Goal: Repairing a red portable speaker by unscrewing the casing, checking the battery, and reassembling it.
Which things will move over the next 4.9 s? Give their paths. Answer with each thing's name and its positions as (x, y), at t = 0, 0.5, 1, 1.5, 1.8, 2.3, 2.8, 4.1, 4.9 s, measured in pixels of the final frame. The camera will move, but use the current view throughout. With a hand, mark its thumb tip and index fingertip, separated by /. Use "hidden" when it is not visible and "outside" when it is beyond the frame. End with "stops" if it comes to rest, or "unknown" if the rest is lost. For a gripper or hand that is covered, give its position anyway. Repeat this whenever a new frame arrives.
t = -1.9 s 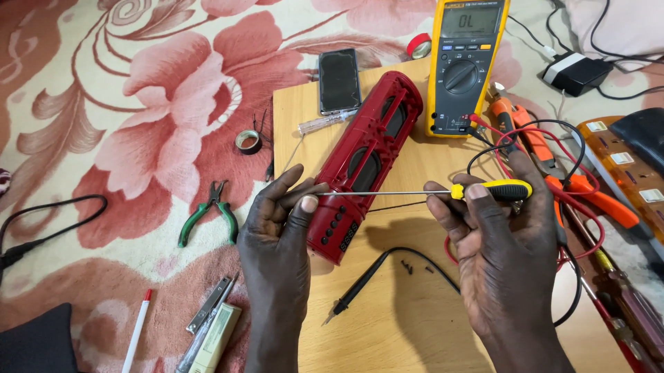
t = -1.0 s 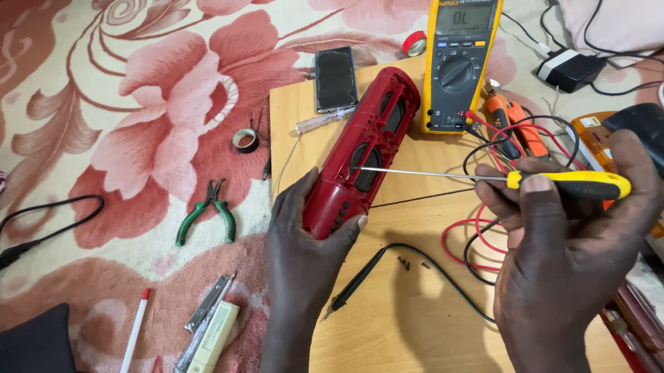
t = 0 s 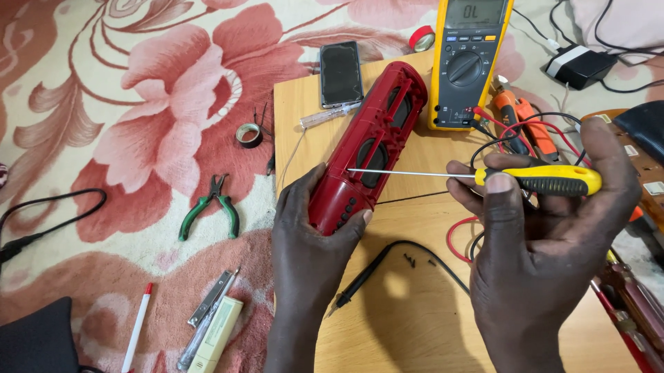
left hand: (367, 215)/(324, 166) (370, 214)/(327, 166) (371, 215)/(328, 167) (372, 215)/(328, 167) (372, 216)/(329, 167) (374, 215)/(331, 168) (373, 215)/(331, 169) (375, 215)/(332, 169) (378, 216)/(338, 169)
right hand: (507, 171)/(589, 132) (520, 180)/(631, 128) (501, 164)/(624, 129) (512, 173)/(635, 133) (499, 182)/(634, 132) (513, 162)/(612, 126) (516, 169)/(622, 116) (550, 160)/(640, 118) (508, 156)/(631, 121)

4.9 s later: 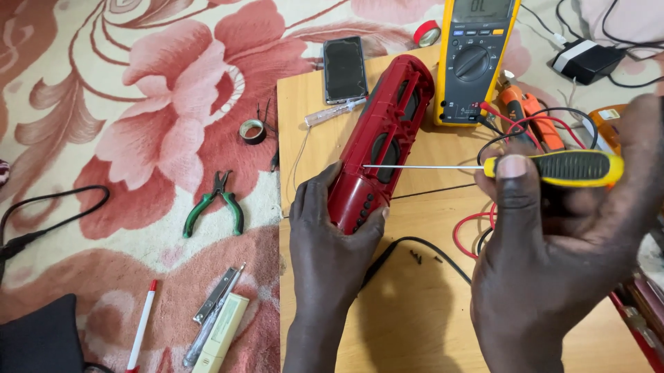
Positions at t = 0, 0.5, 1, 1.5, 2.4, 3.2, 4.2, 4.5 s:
yellow and black screwdriver: (494, 167) (494, 165) (496, 167) (495, 159) (492, 163) (528, 189) (561, 191) (586, 189)
left hand: (382, 212)/(342, 165) (383, 212)/(342, 166) (387, 211)/(343, 164) (383, 213)/(342, 166) (384, 211)/(342, 167) (375, 202)/(328, 164) (386, 208)/(330, 162) (451, 257)/(444, 268)
right hand: (517, 151)/(645, 114) (542, 158)/(656, 104) (531, 137)/(633, 105) (530, 155)/(645, 89) (507, 156)/(575, 129) (556, 178)/(612, 155) (597, 172)/(659, 155) (620, 169)/(606, 179)

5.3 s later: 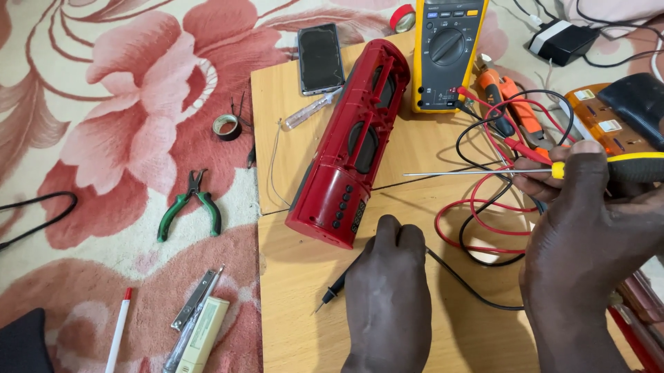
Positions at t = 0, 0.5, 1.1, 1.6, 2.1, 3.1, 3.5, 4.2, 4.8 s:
yellow and black screwdriver: (558, 170) (558, 169) (561, 178) (554, 185) (548, 186) (545, 185) (542, 182) (538, 186) (555, 174)
small black screw: hidden hidden hidden (406, 191) (410, 198) (421, 202) (416, 201) (421, 200) (400, 180)
left hand: (390, 284)/(411, 258) (418, 227)/(421, 223) (400, 198)/(401, 203) (396, 194)/(397, 200) (389, 194)/(390, 198) (399, 197)/(401, 206) (393, 198)/(400, 208) (402, 197)/(403, 202) (367, 213)/(263, 193)
right hand: (587, 152)/(570, 161) (589, 154)/(623, 138) (586, 163)/(622, 132) (575, 172)/(626, 139) (571, 170)/(614, 143) (567, 167)/(600, 148) (564, 163)/(596, 141) (560, 166)/(581, 145) (576, 171)/(617, 123)

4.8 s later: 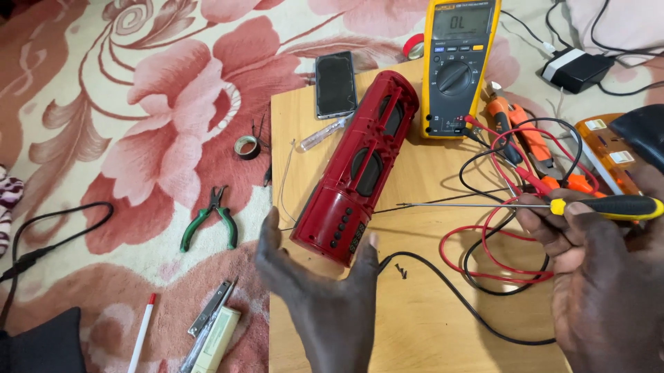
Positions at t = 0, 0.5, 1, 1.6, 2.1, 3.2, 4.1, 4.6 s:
yellow and black screwdriver: (557, 206) (542, 213) (521, 209) (504, 206) (493, 206) (488, 200) (492, 198) (492, 193)
small black screw: (404, 205) (394, 198) (380, 202) (377, 201) hidden hidden hidden hidden
left hand: (370, 237)/(274, 215) (365, 229)/(308, 205) (370, 233)/(306, 205) (370, 234)/(309, 205) (369, 234)/(310, 204) stops
right hand: (577, 205)/(620, 159) (561, 213)/(550, 207) (539, 212)/(530, 201) (521, 203)/(600, 158) (510, 207)/(585, 155) (502, 185)/(596, 148) (513, 177)/(587, 146) (533, 195)/(616, 138)

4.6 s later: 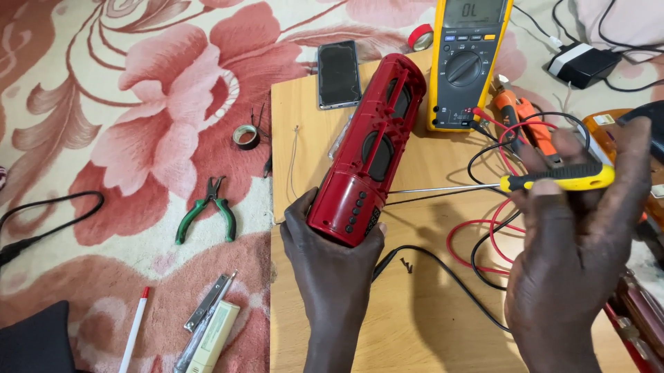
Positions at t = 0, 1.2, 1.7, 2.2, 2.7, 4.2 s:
red portable speaker: (367, 150) (367, 149) (367, 149) (367, 150) (365, 150) (353, 175)
yellow and black screwdriver: (505, 184) (501, 185) (499, 187) (500, 189) (497, 186) (568, 208)
left hand: (382, 229)/(319, 195) (380, 229)/(320, 192) (381, 228)/(320, 193) (381, 229)/(318, 193) (380, 228)/(319, 196) (418, 270)/(401, 274)
right hand: (549, 186)/(639, 128) (533, 185)/(632, 134) (531, 169)/(618, 134) (535, 166)/(597, 134) (515, 177)/(575, 143) (596, 180)/(657, 143)

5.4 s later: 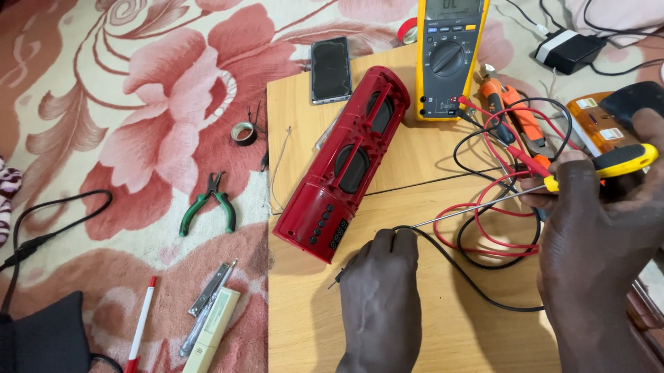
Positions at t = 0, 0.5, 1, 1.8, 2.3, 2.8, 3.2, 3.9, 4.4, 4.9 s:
yellow and black screwdriver: (550, 184) (553, 183) (544, 170) (536, 168) (548, 157) (515, 158) (494, 160) (477, 163) (468, 168) (470, 165)
small black screw: hidden hidden hidden (388, 202) (403, 140) (400, 142) (382, 152) hidden hidden hidden
left hand: (389, 277)/(406, 259) (384, 266)/(402, 250) (376, 204)/(398, 195) (369, 202)/(367, 192) (354, 184)/(358, 166) (310, 176)/(288, 172) (278, 182)/(280, 200) stops
right hand: (579, 159)/(636, 117) (580, 155)/(639, 117) (571, 148)/(600, 137) (559, 144)/(588, 115) (599, 142)/(607, 138) (539, 158)/(580, 147) (517, 163)/(553, 150) (498, 160)/(524, 155) (489, 172)/(514, 162) (482, 166)/(521, 149)

